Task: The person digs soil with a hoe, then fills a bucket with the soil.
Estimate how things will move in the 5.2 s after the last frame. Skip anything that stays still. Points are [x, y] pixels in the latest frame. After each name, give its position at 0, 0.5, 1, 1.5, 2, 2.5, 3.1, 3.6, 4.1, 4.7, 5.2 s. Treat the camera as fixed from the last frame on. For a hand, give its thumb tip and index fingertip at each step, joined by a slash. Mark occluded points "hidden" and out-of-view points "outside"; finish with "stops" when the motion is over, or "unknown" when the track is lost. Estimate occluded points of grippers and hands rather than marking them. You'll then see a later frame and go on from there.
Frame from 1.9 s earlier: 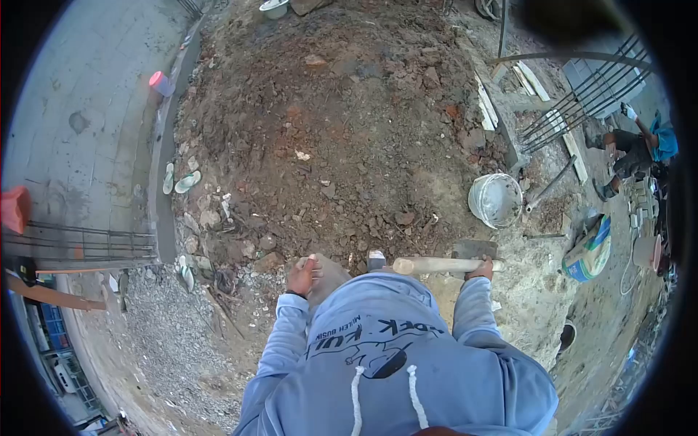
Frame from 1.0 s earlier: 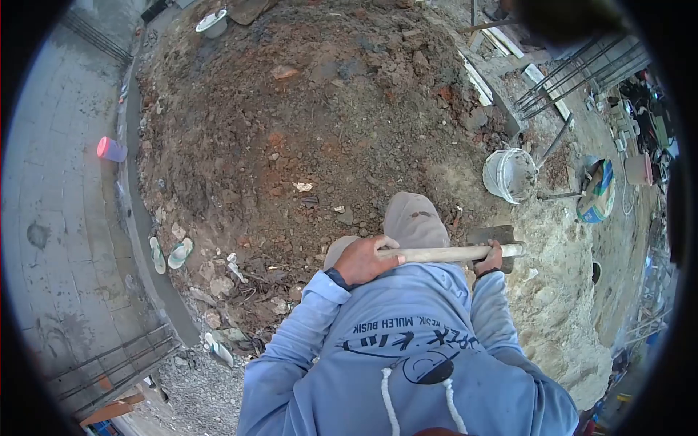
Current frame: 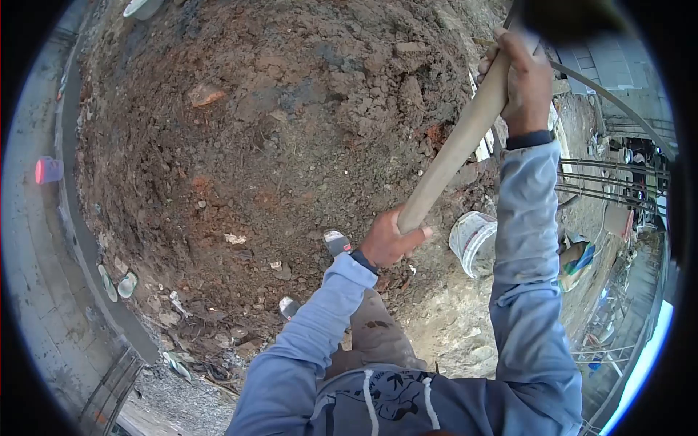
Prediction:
hoe with wooden handle: [467, 133] [377, 149] [372, 155] [373, 170] [378, 211] [401, 209] [365, 198] [369, 230] [407, 214] [392, 239] [455, 217]
left hand: [429, 231]/[422, 223] [386, 208]/[389, 222] [375, 213]/[379, 224] [371, 235]/[373, 243] [361, 283]/[355, 282] [388, 288]/[383, 284] [385, 251]/[395, 259] [402, 308]/[402, 316] [403, 277]/[406, 281] [394, 320]/[387, 319] [433, 274]/[428, 274]
right hand: [500, 36]/[499, 38] [367, 114]/[377, 113] [363, 114]/[373, 114] [367, 124]/[376, 124] [378, 179]/[384, 178] [396, 186]/[400, 180] [346, 165]/[356, 154] [363, 239]/[372, 230] [402, 191]/[404, 190] [382, 252]/[386, 249] [462, 185]/[461, 184]

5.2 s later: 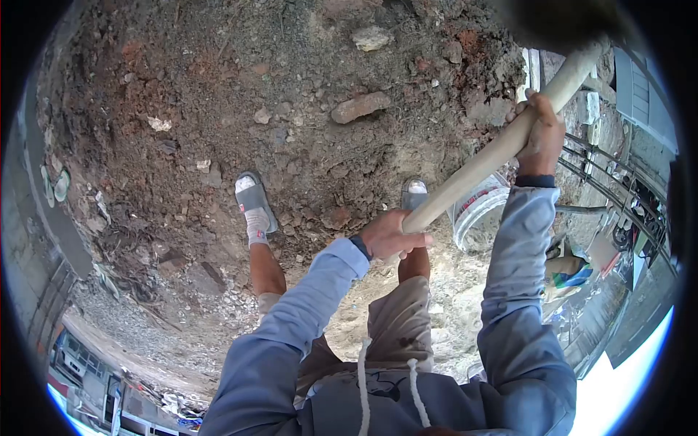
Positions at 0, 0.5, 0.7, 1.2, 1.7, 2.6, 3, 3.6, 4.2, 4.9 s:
hoe with wooden handle: [502, 148] [348, 182] [347, 197] [331, 229] [350, 226] [343, 244] [341, 231] [414, 162] [285, 387] [317, 342]
left hand: [426, 240]/[415, 235] [345, 267]/[350, 278] [350, 283]/[356, 291] [341, 290]/[347, 299] [386, 283]/[390, 288] [355, 308]/[359, 305] [354, 300]/[360, 295] [414, 407]/[385, 378] [300, 420]/[294, 419] [349, 366]/[339, 363]
right hand: [531, 95]/[528, 94] [340, 137]/[346, 141] [341, 160]/[343, 163] [319, 196]/[322, 198] [329, 195]/[332, 194] [327, 196]/[329, 192] [322, 182]/[326, 179] [390, 46]/[391, 51] [262, 345]/[264, 343] [272, 302]/[275, 296]

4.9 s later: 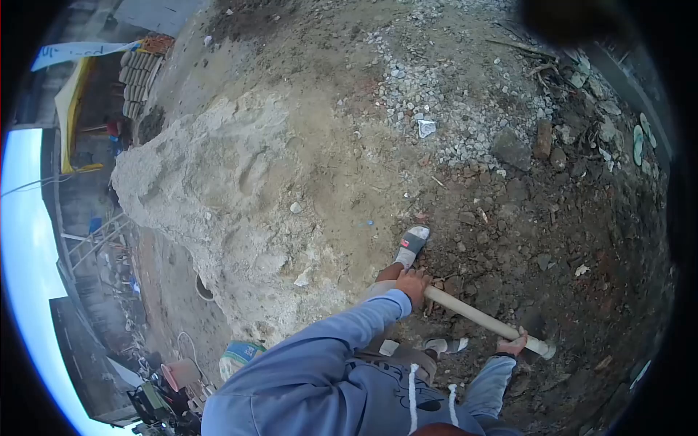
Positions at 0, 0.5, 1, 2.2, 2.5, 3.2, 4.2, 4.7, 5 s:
hoe with wooden handle: [482, 319] [482, 386] [538, 324] [487, 341] [486, 343] [490, 348] [394, 36] outside outside
left hand: [419, 290]/[422, 276] [424, 390]/[417, 383] [513, 341]/[509, 342] [472, 387]/[469, 384] [470, 384]/[468, 384] [491, 368]/[491, 362] outside outside outside
right hand: [521, 327]/[519, 327] [499, 382]/[497, 383] [567, 309]/[567, 308] [488, 320]/[487, 323] [489, 323]/[488, 324] [508, 319]/[508, 322] [424, 84]/[425, 88] [415, 53]/[422, 53] [354, 20]/[362, 15]

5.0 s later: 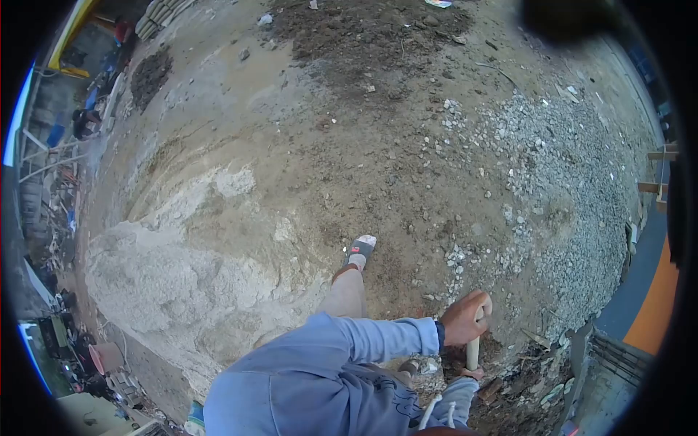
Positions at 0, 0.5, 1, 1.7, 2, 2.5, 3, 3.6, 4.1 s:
hoe with wooden handle: [473, 347] [369, 79] [502, 285] [548, 340] [491, 427] outside [308, 408] [311, 398] outside
left hand: [482, 320]/[484, 308] [248, 57]/[252, 65] [375, 124]/[371, 140] [318, 204]/[309, 213] [381, 169]/[366, 173] [453, 326]/[449, 307] [499, 379]/[494, 372] [506, 405]/[507, 395] outside/[443, 431]
right hand: [463, 369]/[472, 364] [417, 82]/[417, 83] [545, 319]/[540, 320] [504, 320]/[499, 319] [480, 397]/[478, 393] outside [280, 421]/[280, 419] [307, 390]/[307, 385] outside/[284, 435]

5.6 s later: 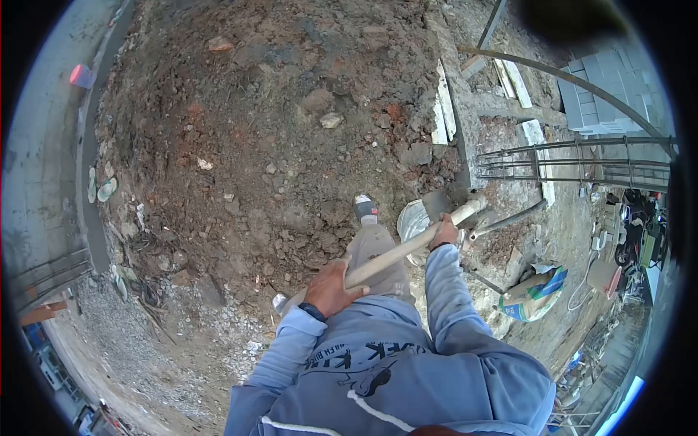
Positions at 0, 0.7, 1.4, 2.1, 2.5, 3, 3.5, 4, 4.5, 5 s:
hoe with wooden handle: [409, 246] [452, 36] [402, 93] [414, 111] [412, 114] [370, 136] [280, 288] [213, 328] [201, 377] [184, 388]
left hand: [365, 289]/[347, 259] [441, 58]/[443, 74] [407, 130]/[408, 134] [420, 137]/[421, 142] [410, 131]/[412, 133] [349, 124]/[346, 129] [254, 365]/[239, 362] outside outside outside
right hand: [445, 215]/[442, 219] outside [397, 69]/[398, 72] [408, 90]/[408, 93] [409, 91]/[410, 91] [387, 116]/[388, 118] [290, 228]/[292, 227] [207, 326]/[208, 327] [172, 366]/[173, 365] [174, 387]/[177, 385]

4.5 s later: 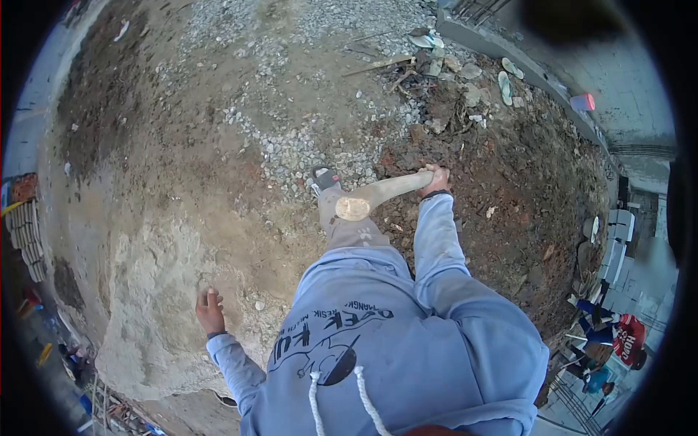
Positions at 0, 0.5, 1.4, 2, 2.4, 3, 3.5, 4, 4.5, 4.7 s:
hoe with wooden handle: [395, 187] [342, 104] [148, 45] [75, 82] [56, 85] [78, 82] [96, 77] [140, 162] [111, 149] [120, 170]
left hand: [211, 289]/[212, 287] [114, 133]/[124, 135] [98, 51]/[100, 51] [63, 116]/[64, 114] [62, 115]/[62, 117] [71, 104]/[74, 101] [86, 70]/[96, 64] [154, 18]/[156, 18] outside [283, 44]/[280, 46]
right hand: [431, 163]/[430, 165] [355, 93]/[352, 95] [197, 41]/[202, 44] [88, 54]/[89, 55] [53, 75]/[53, 74] [88, 63]/[88, 65] [102, 82]/[104, 83] [133, 184]/[136, 183] [106, 149]/[110, 146] [112, 158]/[116, 156]

